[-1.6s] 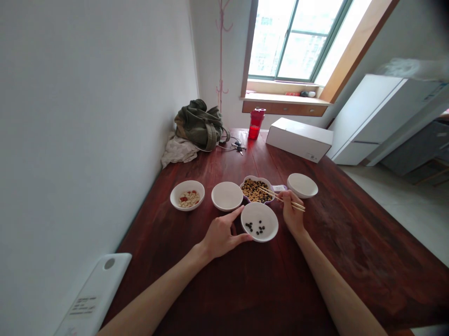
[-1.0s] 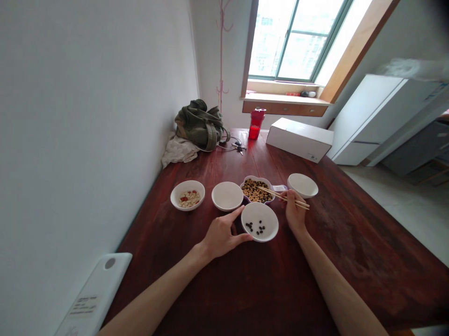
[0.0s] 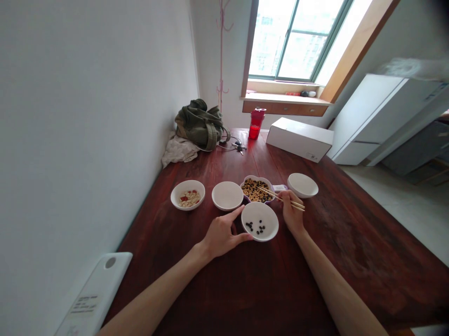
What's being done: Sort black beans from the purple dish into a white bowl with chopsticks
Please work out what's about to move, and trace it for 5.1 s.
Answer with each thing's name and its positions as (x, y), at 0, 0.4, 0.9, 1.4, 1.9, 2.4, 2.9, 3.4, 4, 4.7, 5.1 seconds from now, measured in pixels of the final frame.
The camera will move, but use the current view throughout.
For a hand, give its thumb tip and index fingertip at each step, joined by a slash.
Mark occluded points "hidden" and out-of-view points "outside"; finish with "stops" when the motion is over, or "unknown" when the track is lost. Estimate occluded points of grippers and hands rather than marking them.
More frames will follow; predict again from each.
right hand: (284, 192)/(278, 199) (282, 193)/(275, 200) (287, 192)/(280, 201) (285, 192)/(279, 199) (286, 192)/(278, 201) (292, 192)/(282, 199) (292, 194)/(280, 200) (301, 192)/(283, 197) (288, 190)/(279, 199) (296, 189)/(283, 196) (299, 189)/(285, 196)

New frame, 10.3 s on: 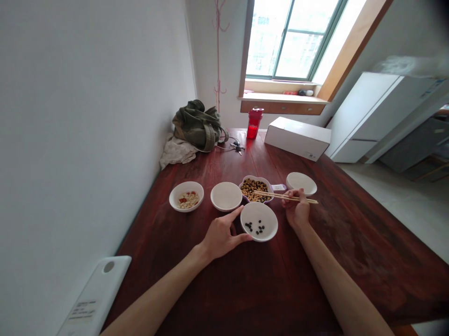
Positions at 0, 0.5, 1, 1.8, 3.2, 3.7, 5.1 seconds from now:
right hand: (300, 187)/(291, 197) (300, 188)/(287, 200) (299, 188)/(286, 200) (298, 187)/(286, 200) (289, 191)/(278, 198) (286, 192)/(276, 198) (300, 187)/(291, 197)

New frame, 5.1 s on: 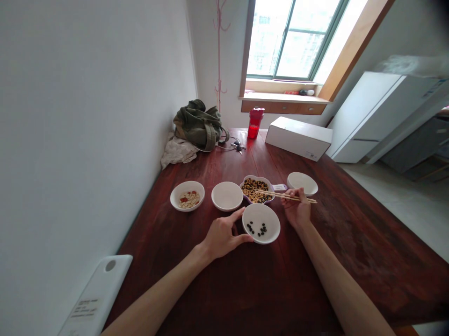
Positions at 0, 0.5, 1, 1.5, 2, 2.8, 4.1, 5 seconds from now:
pair of wooden chopsticks: (286, 196) (282, 198) (280, 199) (278, 199) stops
right hand: (301, 187)/(292, 197) (298, 188)/(288, 200) (289, 191)/(280, 199) (289, 190)/(279, 199) (288, 190)/(278, 199) (287, 190)/(279, 198) (285, 191)/(277, 199) (281, 193)/(273, 200)

